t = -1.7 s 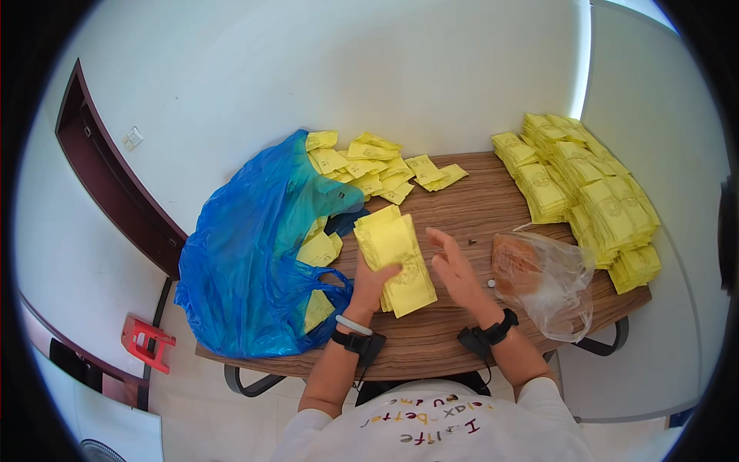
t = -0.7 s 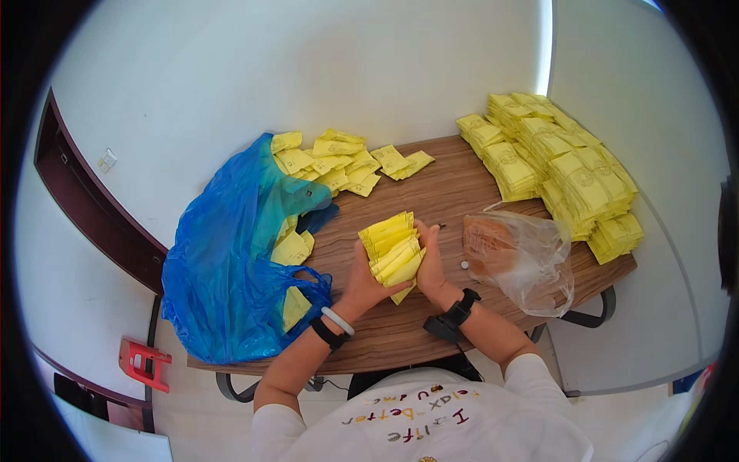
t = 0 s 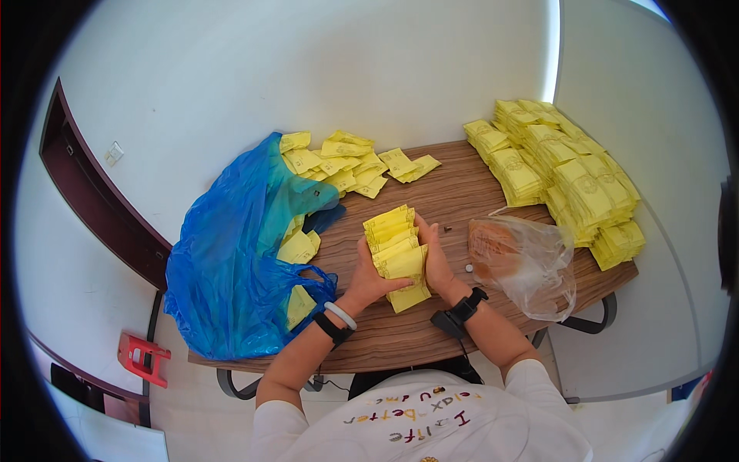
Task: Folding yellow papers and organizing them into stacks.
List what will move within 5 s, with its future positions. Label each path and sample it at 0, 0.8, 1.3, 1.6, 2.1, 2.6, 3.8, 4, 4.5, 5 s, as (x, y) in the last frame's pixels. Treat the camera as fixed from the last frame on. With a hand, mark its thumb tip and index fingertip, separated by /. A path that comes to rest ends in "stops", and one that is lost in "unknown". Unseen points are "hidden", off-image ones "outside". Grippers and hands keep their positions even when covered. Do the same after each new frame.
stack of yellow paper packets: (396, 253) (405, 251) (403, 247) (403, 249) (393, 244) (380, 247) (364, 246) (366, 245) (392, 254) (392, 254)
left hand: (410, 280)/(380, 234) (417, 280)/(393, 235) (418, 274)/(391, 233) (418, 274)/(391, 235) (405, 251)/(394, 229) (379, 237)/(383, 229) (363, 242)/(367, 230) (377, 248)/(368, 231) (411, 279)/(404, 248) (408, 275)/(402, 245)
right hand: (434, 221)/(407, 212) (449, 220)/(413, 211) (441, 218)/(409, 215) (437, 219)/(405, 220) (430, 213)/(403, 215) (416, 225)/(406, 218) (393, 263)/(399, 229) (396, 257)/(402, 226) (401, 256)/(407, 214) (392, 243)/(403, 213)

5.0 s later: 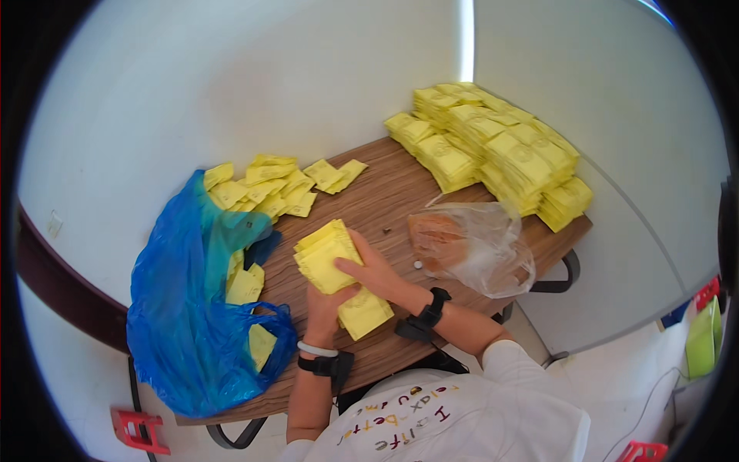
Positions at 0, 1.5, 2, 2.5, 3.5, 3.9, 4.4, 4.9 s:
thin rubber band: hidden hidden hidden hidden hidden (427, 185) (364, 255) (371, 267)
left hand: (359, 288)/(346, 259) (321, 269)/(325, 257) (317, 267)/(323, 255) (316, 267)/(322, 256) (325, 271)/(329, 260) (325, 273)/(331, 261) (316, 281)/(333, 264) (309, 285)/(324, 266)
right hand: (335, 261)/(339, 227) (459, 251)/(457, 245) (471, 244)/(469, 236) (483, 241)/(481, 238) (435, 201)/(442, 198) (431, 180)/(434, 186) (355, 242)/(356, 249) (370, 243)/(374, 260)

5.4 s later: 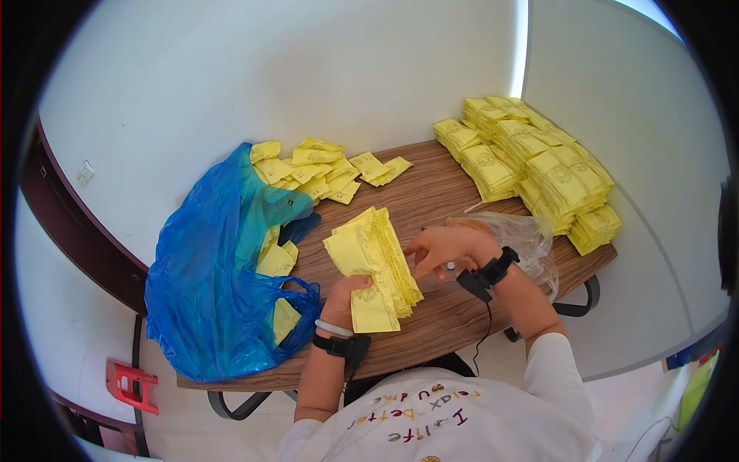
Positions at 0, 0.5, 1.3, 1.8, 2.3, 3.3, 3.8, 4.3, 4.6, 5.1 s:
stack of yellow paper packets: (374, 268) (396, 263) (396, 277) (394, 275) (394, 275) (395, 276) (401, 285) stops
thin rubber band: (416, 259) (448, 233) hidden hidden hidden hidden (381, 260) (373, 262) (367, 254) (378, 270)
left hand: (367, 279)/(379, 258) (410, 284)/(390, 241) (410, 292)/(387, 249) (411, 286)/(392, 247) (409, 287)/(394, 249) (405, 290)/(388, 251) (398, 270)/(388, 268) (364, 269)/(363, 275) (357, 243)/(356, 251) (373, 272)/(372, 268)
right hand: (418, 277)/(406, 258) (442, 267)/(426, 204) (408, 280)/(390, 246) (405, 290)/(369, 239) (408, 280)/(381, 236) (401, 274)/(389, 246) (400, 274)/(392, 246) (403, 275)/(390, 248) (403, 278)/(387, 254) (406, 272)/(392, 246)

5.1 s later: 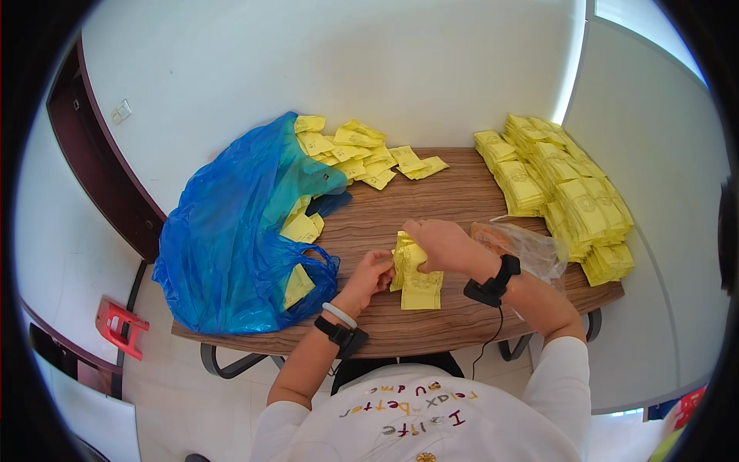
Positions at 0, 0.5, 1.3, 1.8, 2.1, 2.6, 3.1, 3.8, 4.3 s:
stack of yellow paper packets: (416, 270) (416, 262) (414, 247) (394, 231) (396, 241) (383, 235) (375, 231) (383, 234) (415, 237)
thin rubber band: (397, 256) hidden hidden hidden (404, 246) (391, 236) (372, 228) (390, 230) (410, 225)
left hand: (392, 258)/(391, 254) (419, 273)/(402, 235) (421, 262)/(413, 226) (398, 244)/(399, 220) (398, 254)/(406, 230) (378, 245)/(392, 229) (357, 240)/(378, 222) (375, 236)/(387, 225) (395, 239)/(390, 224)
right hand: (424, 264)/(416, 236) (421, 261)/(417, 230) (419, 252)/(407, 197) (403, 254)/(409, 189) (408, 257)/(396, 220) (408, 236)/(407, 202) (433, 216)/(426, 205) (430, 237)/(430, 230) (430, 223)/(411, 227)

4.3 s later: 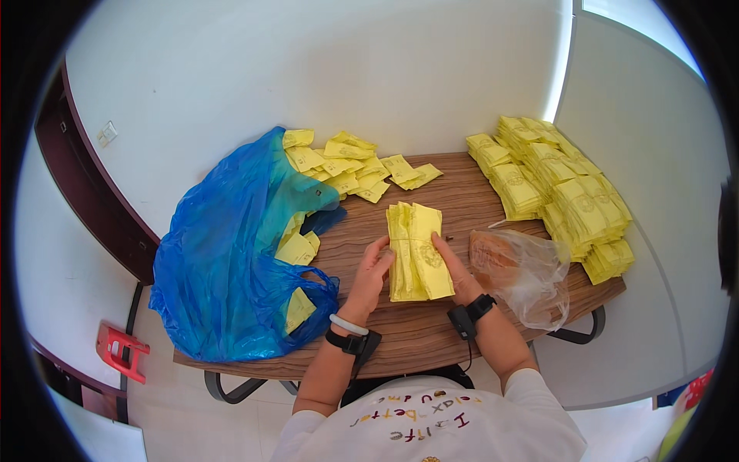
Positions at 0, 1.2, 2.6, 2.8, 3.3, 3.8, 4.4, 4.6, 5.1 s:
stack of yellow paper packets: (417, 251) (418, 260) (426, 251) (420, 256) (413, 263) (417, 261) (425, 251) (423, 252) (431, 245)
thin rubber band: (411, 239) (413, 257) (418, 246) (410, 255) (404, 262) (409, 257) (420, 241) (420, 241) (430, 232)
left hand: (397, 254)/(391, 239) (402, 273)/(397, 264) (409, 263)/(404, 237) (400, 259)/(395, 247) (392, 252)/(386, 251) (391, 253)/(385, 244) (411, 263)/(405, 247) (416, 267)/(404, 243) (431, 282)/(423, 250)
right hand: (432, 237)/(412, 240) (428, 254)/(410, 254) (430, 252)/(416, 243) (422, 259)/(412, 245) (416, 268)/(408, 250) (422, 260)/(412, 247) (440, 240)/(420, 241) (442, 238)/(420, 238) (451, 233)/(426, 231)

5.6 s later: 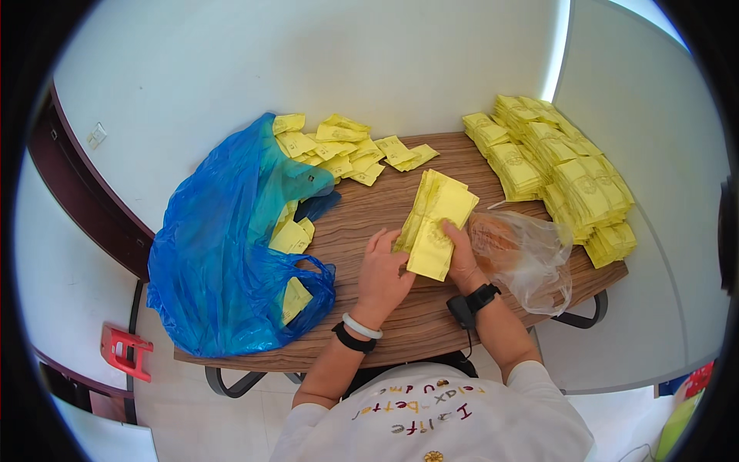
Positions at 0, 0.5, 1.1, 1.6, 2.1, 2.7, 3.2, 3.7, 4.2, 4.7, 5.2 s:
stack of yellow paper packets: (436, 224) (397, 248) (403, 249) (401, 251) (396, 246) (385, 238) (373, 235) (363, 232) (382, 241) (392, 251) (395, 250)
thin rubber band: (432, 218) hidden hidden hidden hidden (386, 227) (374, 223) (364, 224) (379, 233) (390, 247) (394, 246)
left hand: (410, 266)/(410, 255) (402, 279)/(380, 218) (406, 283)/(396, 234) (407, 284)/(399, 244) (403, 276)/(398, 242) (357, 230)/(379, 225) (350, 227)/(376, 221) (346, 229)/(361, 219) (346, 232)/(376, 225) (356, 242)/(379, 238) (370, 245)/(385, 241)
right hand: (444, 222)/(432, 210) (399, 267)/(417, 207) (438, 239)/(425, 202) (432, 224)/(402, 227) (431, 220)/(401, 223) (415, 245)/(411, 212) (401, 267)/(413, 256) (401, 266)/(409, 265) (425, 240)/(421, 233) (417, 240)/(419, 222) (416, 230)/(411, 220)

